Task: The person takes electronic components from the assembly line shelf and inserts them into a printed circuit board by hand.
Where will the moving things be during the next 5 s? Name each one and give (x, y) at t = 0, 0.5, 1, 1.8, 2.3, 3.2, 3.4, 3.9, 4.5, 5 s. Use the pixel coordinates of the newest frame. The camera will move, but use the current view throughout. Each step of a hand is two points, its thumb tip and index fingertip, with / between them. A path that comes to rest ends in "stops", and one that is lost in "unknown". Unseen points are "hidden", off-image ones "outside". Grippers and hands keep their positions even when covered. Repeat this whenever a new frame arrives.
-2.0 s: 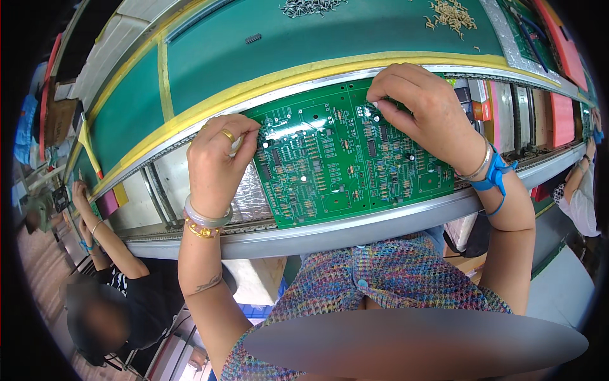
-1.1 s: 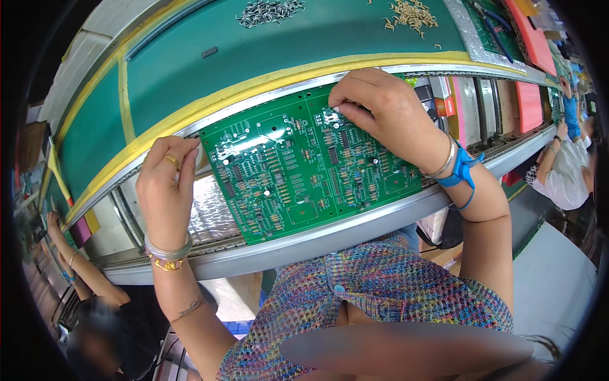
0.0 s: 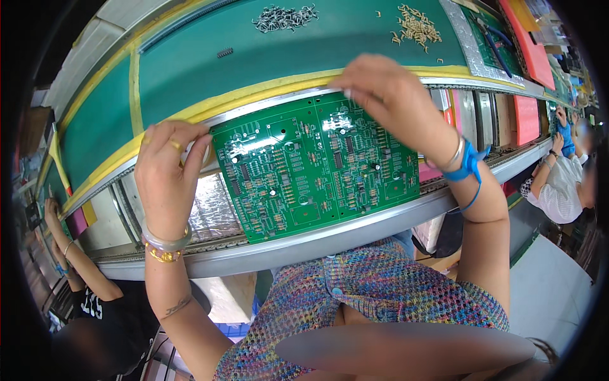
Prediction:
small dark diode: hidden hidden (303, 53) (344, 95) (341, 113) (335, 114) hidden hidden hidden hidden
left hand: (206, 138)/(204, 129) (268, 29)/(271, 19) (253, 65)/(253, 53) (267, 58)/(264, 52) (284, 52)/(285, 45) (223, 148)/(225, 137) (221, 148)/(223, 138) (218, 146)/(217, 136) (218, 147)/(218, 139) (219, 150)/(225, 139)
right hand: (349, 95)/(335, 87) (317, 52)/(306, 47) (308, 56)/(315, 52) (355, 95)/(352, 88) (350, 114)/(348, 107) (346, 115)/(340, 111) (356, 115)/(341, 107) (370, 118)/(345, 107) (372, 119)/(343, 106) (372, 121)/(348, 110)

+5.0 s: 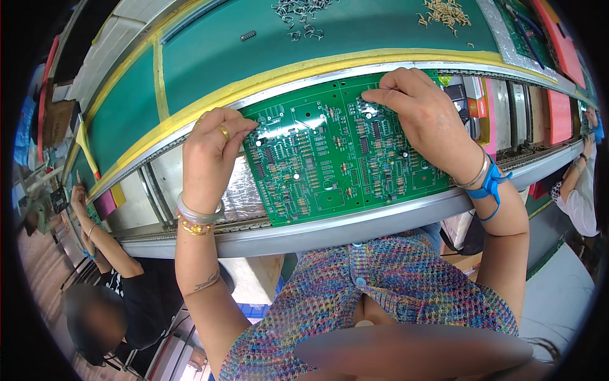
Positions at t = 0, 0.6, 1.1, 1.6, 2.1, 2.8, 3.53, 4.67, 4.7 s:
handful of beige resistors: hidden hidden hidden (401, 22) (414, 169) (403, 195) (415, 182) hidden hidden
beige resistor with bent leads: hidden hidden hidden hidden (451, 158) (437, 184) (457, 96) stops
left hand: (245, 133)/(251, 122) (247, 141)/(251, 131) (398, 20)/(396, 4) (401, 25)/(400, 18) (415, 144)/(426, 157) (418, 181)/(422, 181) (413, 167)/(422, 164) (428, 197)/(435, 176) (428, 197)/(435, 176)
right hand: (399, 106)/(373, 95) (444, 98)/(434, 87) (437, 34)/(445, 32) (442, 54)/(446, 50) (444, 155)/(449, 144) (431, 191)/(439, 179) (457, 103)/(459, 101) (461, 109)/(463, 109) (460, 120)/(461, 120)

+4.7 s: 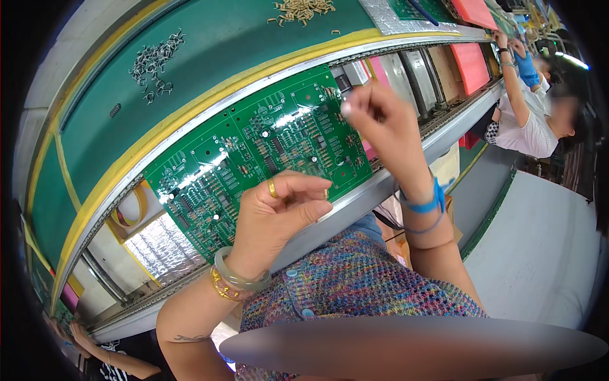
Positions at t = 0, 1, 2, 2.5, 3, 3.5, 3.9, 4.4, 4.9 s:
handful of beige resistors: hidden hidden (309, 194) (313, 189) (311, 197) (308, 204) (306, 210) (331, 225) (333, 206)
beige resistor with bent leads: (326, 194) (324, 191) (343, 113) (339, 114) stops
beige resistor with bent leads: hidden hidden hidden hidden hidden hidden hidden (335, 222) (347, 197)
left hand: (327, 207)/(328, 183) (319, 205)/(323, 182) (301, 182)/(314, 158) (306, 184)/(317, 158) (304, 187)/(306, 152) (301, 178)/(327, 165) (290, 171)/(331, 166) (329, 218)/(336, 212) (323, 209)/(335, 193)
right hand: (342, 114)/(345, 113) (322, 192)/(314, 198) (348, 117)/(352, 116) (346, 118)/(351, 118) (335, 208)/(321, 194) (323, 204)/(321, 190) (314, 201)/(313, 189) (346, 221)/(344, 211) (351, 196)/(350, 189)

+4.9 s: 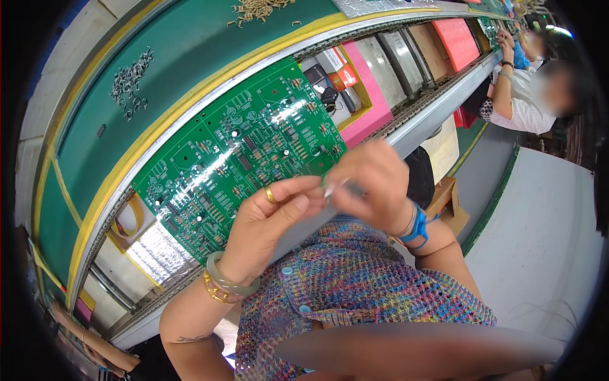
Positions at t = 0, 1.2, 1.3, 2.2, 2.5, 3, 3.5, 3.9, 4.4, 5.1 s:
beige resistor with bent leads: (326, 188) (327, 126) (330, 123) (333, 118) hidden hidden hidden hidden hidden hidden
beige resistor with bent leads: hidden (323, 213) (322, 213) (318, 211) (318, 212) (319, 213) (320, 215) (321, 216) (321, 208) (308, 202)
left hand: (303, 202)/(315, 185) (317, 217)/(316, 202) (319, 219)/(317, 203) (314, 213)/(317, 196) (314, 215)/(314, 199) (315, 215)/(319, 199) (316, 215)/(320, 199) (317, 214)/(320, 198) (314, 222)/(319, 202) (300, 214)/(307, 194)
right hand: (331, 186)/(328, 179) (333, 129)/(338, 129) (333, 129)/(339, 129) (341, 122)/(343, 111) (326, 127)/(333, 114) (327, 108)/(331, 101) (316, 142)/(315, 134) (321, 138)/(322, 133) (321, 212)/(312, 209) (345, 160)/(338, 132)

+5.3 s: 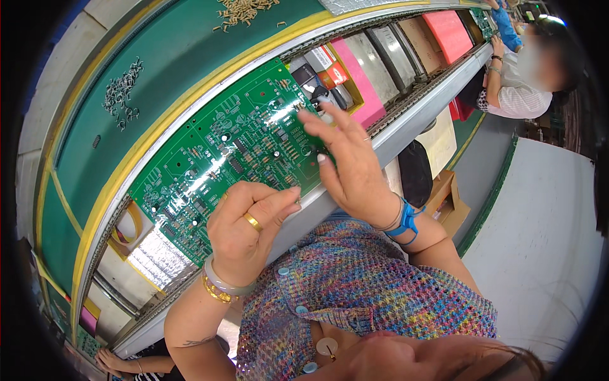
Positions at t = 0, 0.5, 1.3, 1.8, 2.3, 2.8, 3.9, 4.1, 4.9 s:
beige resistor with bent leads: (299, 201) (304, 203) (320, 127) (320, 127) (318, 126) (315, 125) (309, 108) (309, 122) (307, 203)
left hand: (294, 211)/(297, 191) (292, 213)/(299, 193) (287, 205)/(302, 190) (290, 205)/(303, 193) (290, 205)/(303, 193) (292, 205)/(305, 194) (293, 193)/(295, 183) (292, 194)/(295, 183) (292, 218)/(298, 198)
right hand: (330, 155)/(316, 125) (313, 195)/(309, 183) (328, 133)/(331, 129) (327, 131)/(330, 128) (326, 131)/(329, 127) (323, 130)/(330, 127) (313, 111)/(318, 105) (300, 121)/(307, 114) (307, 206)/(298, 208)

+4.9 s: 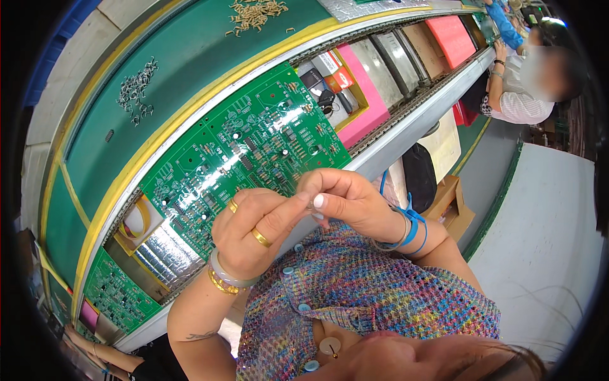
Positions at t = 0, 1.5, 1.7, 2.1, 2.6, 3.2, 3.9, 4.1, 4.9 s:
beige resistor with bent leads: (313, 199) (321, 129) stops
beige resistor with bent leads: hidden hidden hidden hidden (321, 229) (321, 218) (337, 148) (336, 148) (339, 144)
left hand: (298, 214)/(304, 194) (296, 202)/(300, 191) (298, 203)/(301, 192) (307, 210)/(305, 199) (319, 223)/(320, 217) (314, 231)/(317, 212) (171, 234)/(158, 217) (154, 244)/(146, 234) (191, 241)/(177, 230)
right hand: (312, 202)/(304, 204) (332, 130)/(337, 128) (328, 130)/(336, 129) (330, 151)/(334, 144) (316, 232)/(317, 219) (323, 218)/(314, 221) (344, 151)/(348, 148) (344, 151)/(348, 148) (339, 86)/(341, 79)

